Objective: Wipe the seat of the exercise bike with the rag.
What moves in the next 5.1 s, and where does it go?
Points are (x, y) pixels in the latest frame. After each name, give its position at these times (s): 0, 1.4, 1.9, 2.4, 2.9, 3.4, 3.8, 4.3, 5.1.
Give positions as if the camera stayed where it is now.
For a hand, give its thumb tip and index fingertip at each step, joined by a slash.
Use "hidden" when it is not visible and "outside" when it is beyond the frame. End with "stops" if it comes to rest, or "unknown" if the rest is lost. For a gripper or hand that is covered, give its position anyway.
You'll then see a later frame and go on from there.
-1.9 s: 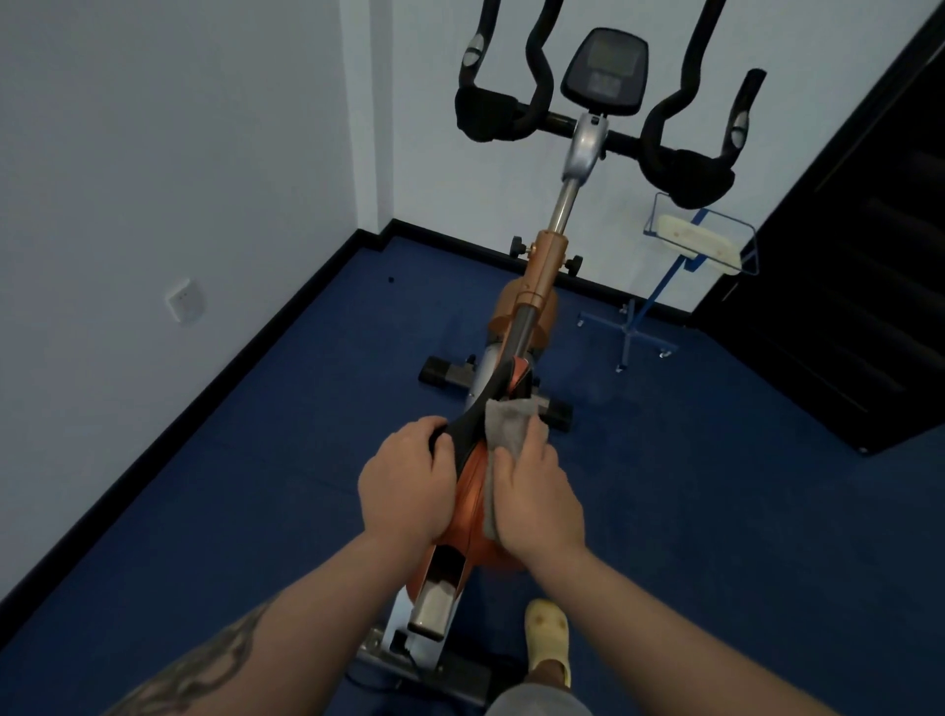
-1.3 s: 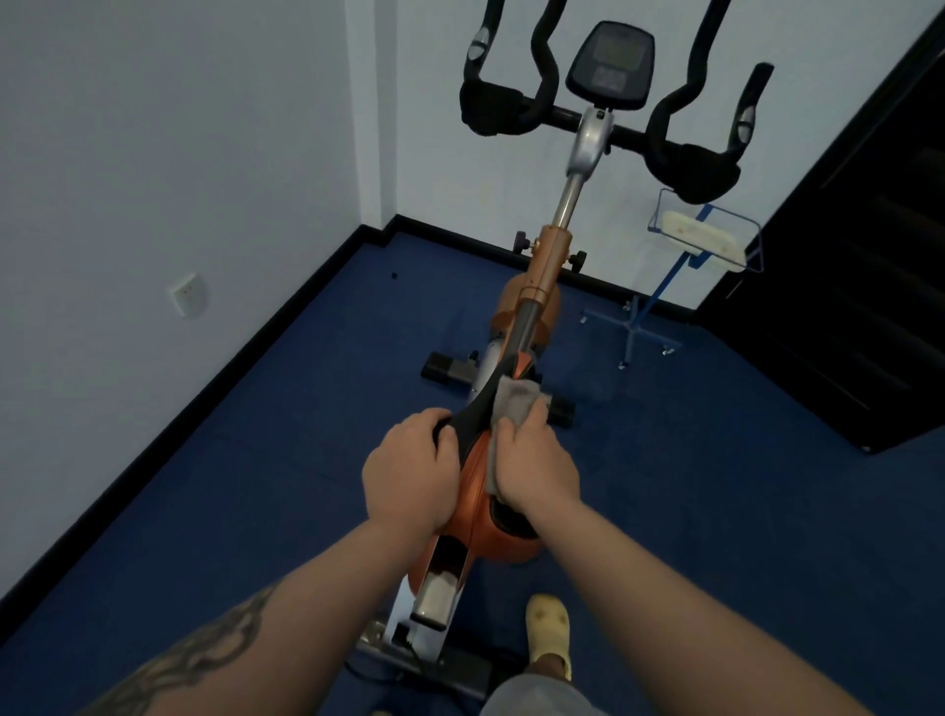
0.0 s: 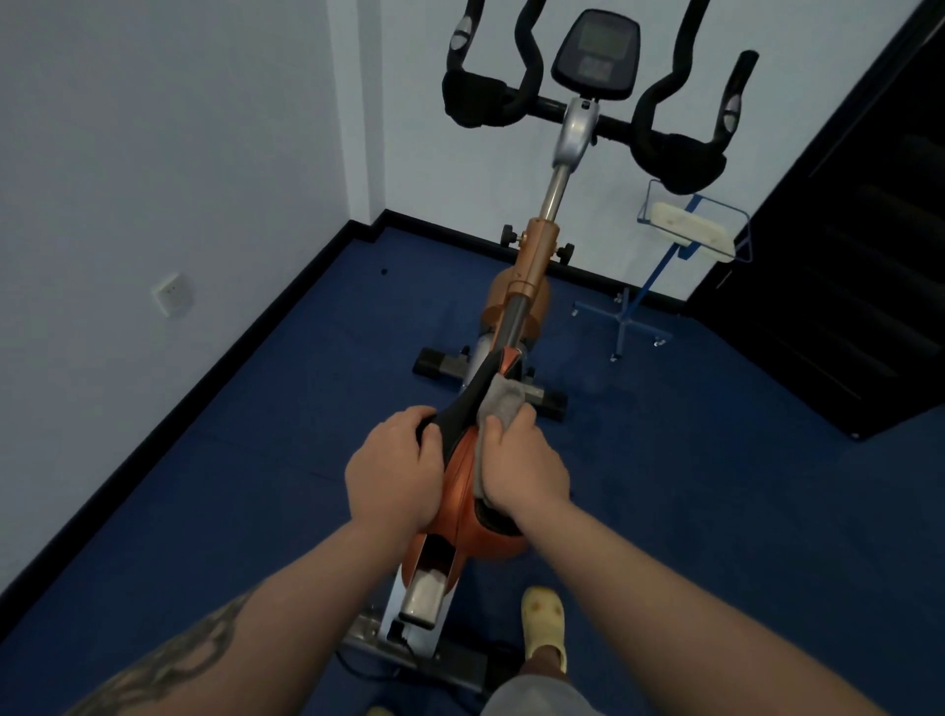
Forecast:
gray rag: (499, 409) (467, 374) (420, 414) (413, 415) (445, 404) (489, 404) (495, 405) (487, 424) (513, 389)
left hand: (427, 420)/(430, 406) (393, 429)/(405, 427) (395, 479)/(367, 456) (369, 487)/(381, 451) (388, 430)/(414, 422) (405, 416)/(404, 444) (414, 414)/(431, 416) stops
right hand: (497, 414)/(520, 408) (472, 365)/(476, 376) (440, 412)/(432, 403) (425, 416)/(408, 398) (457, 412)/(445, 363) (473, 437)/(505, 388) (478, 427)/(514, 382) (463, 455)/(489, 404) (497, 396)/(530, 393)

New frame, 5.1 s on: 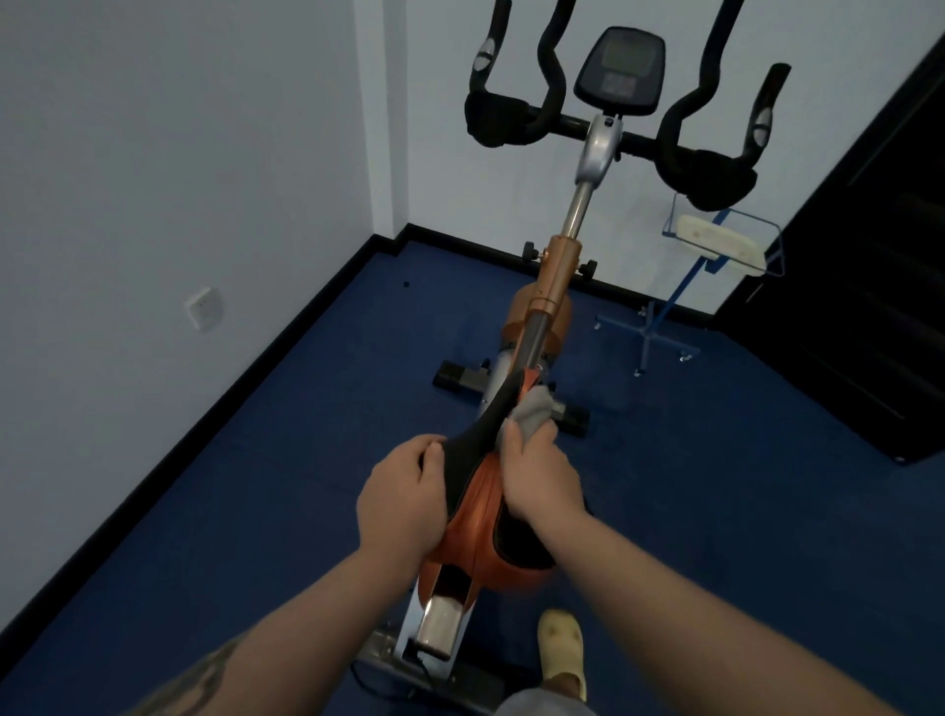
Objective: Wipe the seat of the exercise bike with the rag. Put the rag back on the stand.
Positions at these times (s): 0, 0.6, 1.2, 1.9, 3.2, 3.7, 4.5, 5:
gray rag: (533, 412) (477, 440) (522, 377) (473, 494) outside outside (920, 223) (831, 205)
left hand: (429, 438)/(448, 441) (402, 430)/(443, 473) (419, 432)/(449, 446) (422, 446)/(459, 454) outside/(935, 397) (893, 281)/(883, 282) (873, 209)/(863, 212) (798, 197)/(791, 204)
right hand: (517, 420)/(550, 416) (436, 471)/(442, 420) (505, 385)/(535, 359) (463, 564)/(463, 520) outside outside (933, 208)/(927, 217) (842, 192)/(839, 201)

